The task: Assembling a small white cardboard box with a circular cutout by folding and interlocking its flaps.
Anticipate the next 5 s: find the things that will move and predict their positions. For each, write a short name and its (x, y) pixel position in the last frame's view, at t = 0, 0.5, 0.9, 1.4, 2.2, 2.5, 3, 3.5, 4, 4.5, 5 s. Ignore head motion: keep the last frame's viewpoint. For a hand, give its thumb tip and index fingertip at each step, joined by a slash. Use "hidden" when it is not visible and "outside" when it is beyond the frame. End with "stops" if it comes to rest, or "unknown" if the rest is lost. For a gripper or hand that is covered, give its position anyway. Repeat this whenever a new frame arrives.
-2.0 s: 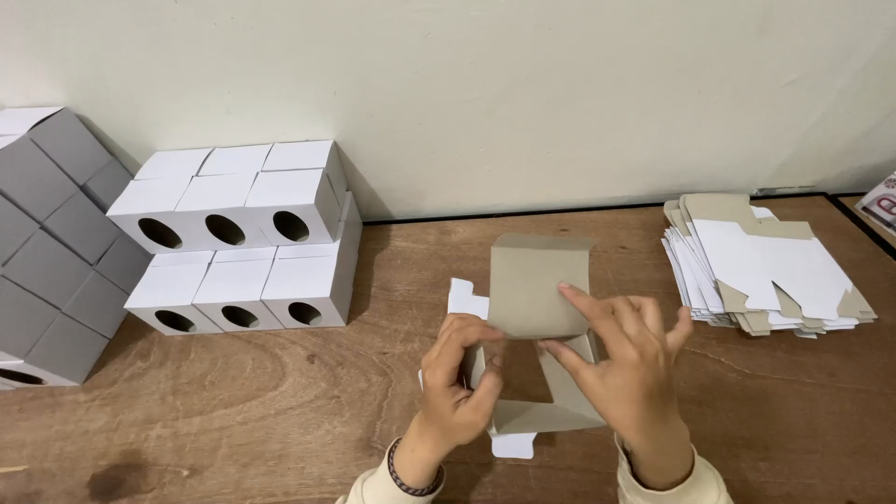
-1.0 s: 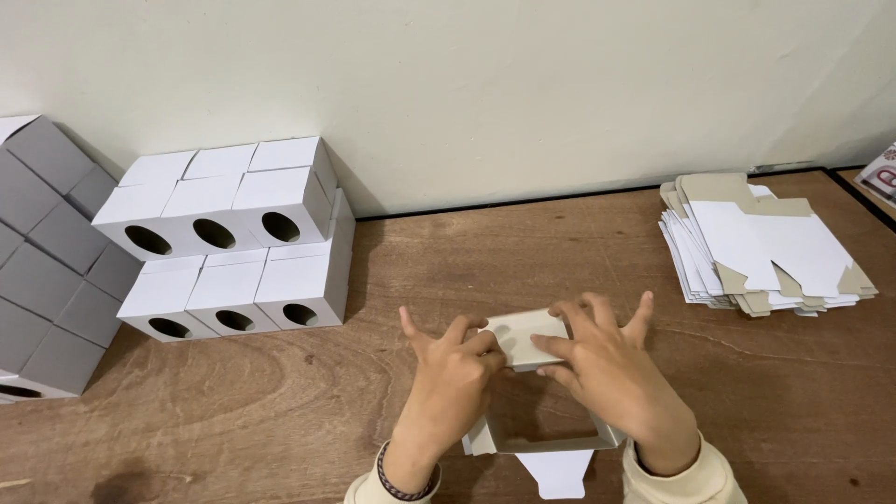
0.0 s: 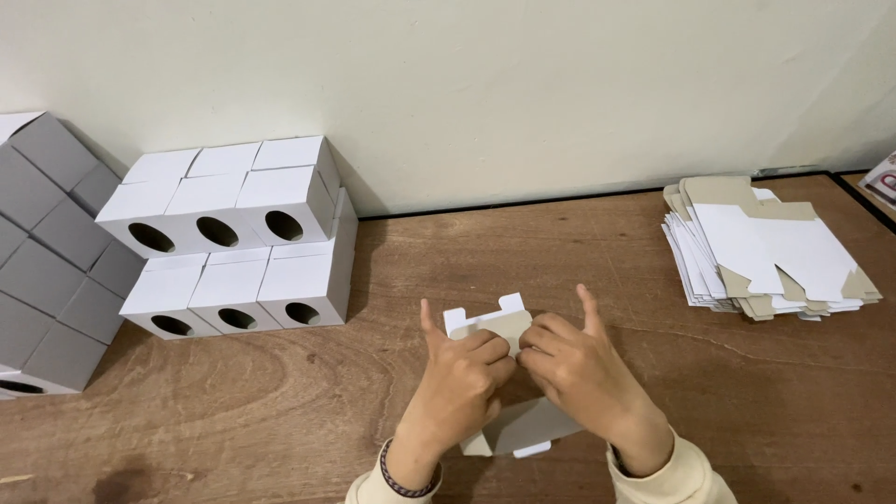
white cardboard box with oval cutout: (511, 384) (507, 377) (515, 368) (518, 366) (520, 335) (521, 326) (516, 312) (508, 318) (484, 314) (507, 343) (512, 379)
left hand: (478, 375)/(492, 383) (482, 364)/(489, 378) (488, 362)/(502, 369) (474, 362)/(485, 374) (504, 342)/(493, 343) (489, 327)/(484, 350) (487, 338)/(481, 340) (469, 315)/(444, 280) (457, 328)/(463, 324) (487, 344)/(500, 329) (495, 339)/(505, 325)
right hand: (535, 359)/(534, 370) (543, 357)/(528, 366) (548, 356)/(535, 360) (552, 356)/(543, 362) (568, 342)/(568, 349) (562, 331)/(571, 346) (559, 323)/(555, 339) (566, 332)/(537, 346) (505, 411)/(507, 358) (544, 321)/(527, 311) (503, 343)/(500, 304)

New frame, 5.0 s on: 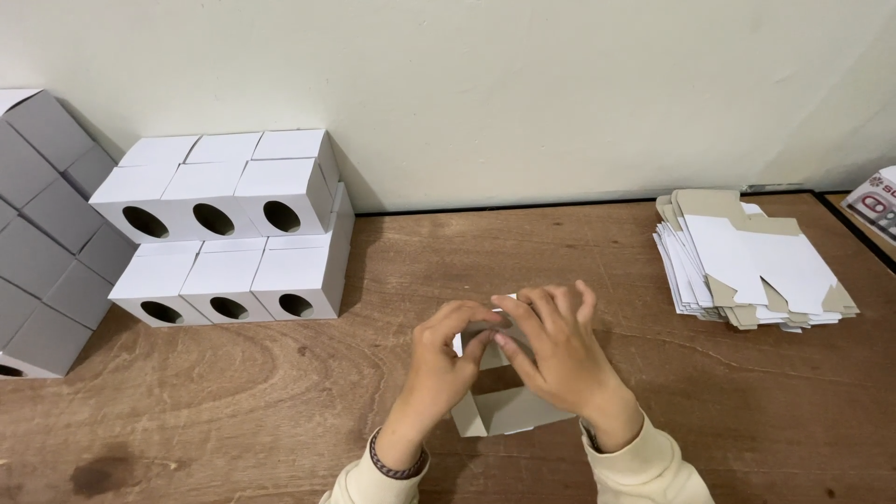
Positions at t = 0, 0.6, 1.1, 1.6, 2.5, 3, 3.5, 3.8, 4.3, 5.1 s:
white cardboard box with oval cutout: (507, 375) (514, 381) (508, 376) (514, 385) (509, 384) (511, 383) (520, 370) (514, 368) (510, 371) (510, 348)
left hand: (491, 336)/(502, 321) (504, 348)/(514, 317) (497, 353)/(498, 347) (509, 377)/(507, 358) (494, 362)/(501, 376) (511, 354)/(504, 371) (502, 356)/(497, 357) (498, 354)/(493, 351) (491, 354)/(490, 352) (426, 299)/(458, 285)
right hand: (499, 340)/(497, 302) (507, 361)/(508, 312) (514, 361)/(501, 333) (522, 373)/(526, 378) (533, 371)/(538, 373) (538, 362)/(544, 374) (559, 354)/(563, 352) (558, 356)/(561, 352) (536, 363)/(532, 336) (637, 307)/(649, 297)

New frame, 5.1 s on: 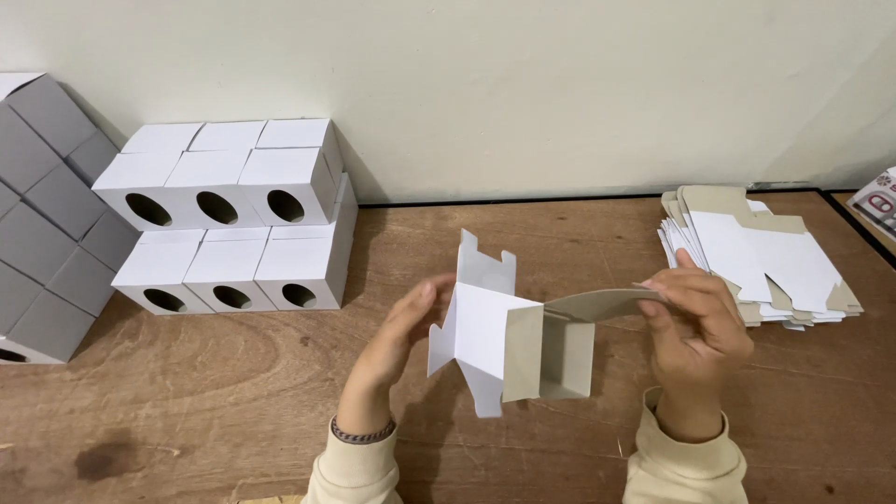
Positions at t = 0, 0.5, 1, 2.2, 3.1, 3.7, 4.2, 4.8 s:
white cardboard box with oval cutout: (515, 339) (477, 330) (471, 334) (548, 340) (513, 339) (545, 352) (541, 361) (529, 361)
left hand: (432, 288)/(463, 276) (441, 311)/(437, 280) (478, 335)/(474, 307) (523, 352)/(512, 316) (476, 349)/(486, 339) (509, 366)/(521, 332) (534, 364)/(531, 292) (505, 321)/(511, 286)
right hand: (644, 299)/(656, 290) (649, 315)/(664, 317) (669, 397)/(660, 376) (573, 320)/(580, 311) (567, 363)/(590, 284) (577, 344)/(578, 295) (578, 359)/(570, 309) (563, 352)/(565, 303)

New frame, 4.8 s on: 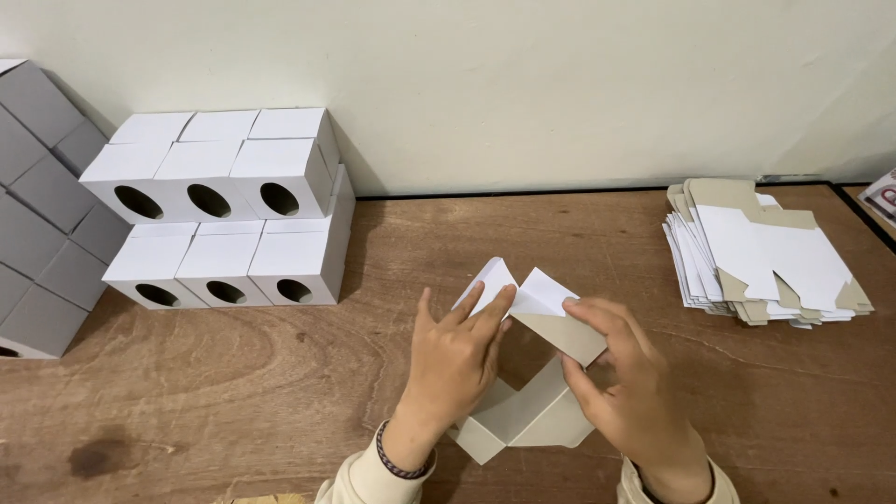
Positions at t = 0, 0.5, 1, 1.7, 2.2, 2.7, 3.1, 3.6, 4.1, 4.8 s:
white cardboard box with oval cutout: (529, 367) (538, 354) (545, 354) (522, 358) (518, 366) (488, 348) (487, 342) (493, 339) (489, 333) (488, 348)
left hand: (505, 324)/(512, 288) (523, 352)/(499, 291) (527, 358)/(509, 293) (500, 334)/(483, 284) (495, 347)/(494, 290) (480, 331)/(477, 286) (492, 350)/(488, 300) (499, 350)/(489, 300) (490, 346)/(479, 296) (485, 347)/(479, 300)
right hand: (565, 357)/(568, 307) (582, 339)/(601, 289) (579, 347)/(607, 290) (546, 345)/(609, 258) (566, 341)/(575, 338) (528, 371)/(528, 352) (531, 364)/(509, 348) (527, 376)/(522, 361) (527, 354)/(521, 346) (525, 359)/(514, 348)

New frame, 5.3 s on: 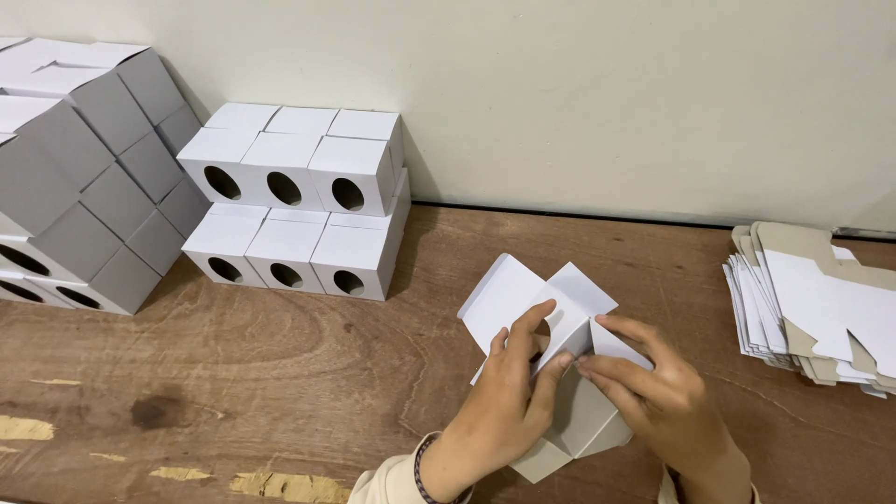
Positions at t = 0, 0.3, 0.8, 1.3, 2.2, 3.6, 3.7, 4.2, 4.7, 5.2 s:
white cardboard box with oval cutout: (557, 361) (560, 366) (571, 361) (556, 370) (580, 370) (589, 394) (589, 395) (584, 396) (572, 374) (567, 354)
left hand: (562, 358)/(556, 308) (557, 357)/(548, 306) (573, 360)/(567, 318) (553, 365)/(550, 332) (580, 394)/(586, 335) (600, 459)/(636, 397) (600, 456)/(635, 392) (588, 426)/(608, 363) (527, 398)/(504, 287) (545, 389)/(553, 343)
right hand: (595, 371)/(586, 367) (593, 380)/(580, 373) (599, 379)/(598, 370) (604, 389)/(623, 342) (633, 405)/(639, 363) (629, 407)/(650, 428) (629, 400)/(649, 422) (661, 409)/(667, 427) (645, 390)/(637, 375) (674, 379)/(742, 320)

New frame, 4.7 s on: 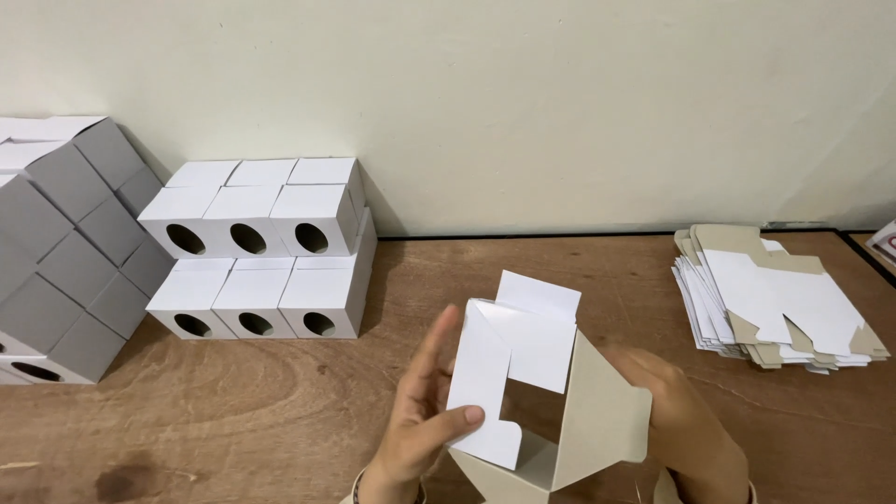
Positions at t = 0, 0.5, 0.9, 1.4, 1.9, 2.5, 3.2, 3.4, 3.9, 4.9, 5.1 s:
white cardboard box with oval cutout: (525, 385) (510, 366) (510, 364) (513, 365) (522, 372) (514, 374) (511, 376) (510, 375) (504, 370) (542, 377) (547, 384)
left hand: (479, 412)/(451, 311) (494, 401)/(497, 357) (495, 397)/(497, 355) (524, 425)/(535, 405) (518, 417)/(533, 416) (502, 421)/(527, 426) (512, 424)/(523, 440) (520, 428)/(528, 437) (531, 477)/(539, 411) (521, 402)/(479, 312) (525, 436)/(530, 373)
right hand: (597, 393)/(589, 380) (620, 379)/(665, 317) (582, 485)/(568, 465) (603, 416)/(570, 434) (532, 456)/(552, 436) (529, 451)/(541, 417) (531, 463)/(540, 413) (533, 457)/(542, 413) (532, 468)/(555, 421) (562, 436)/(575, 423) (581, 431)/(585, 414)

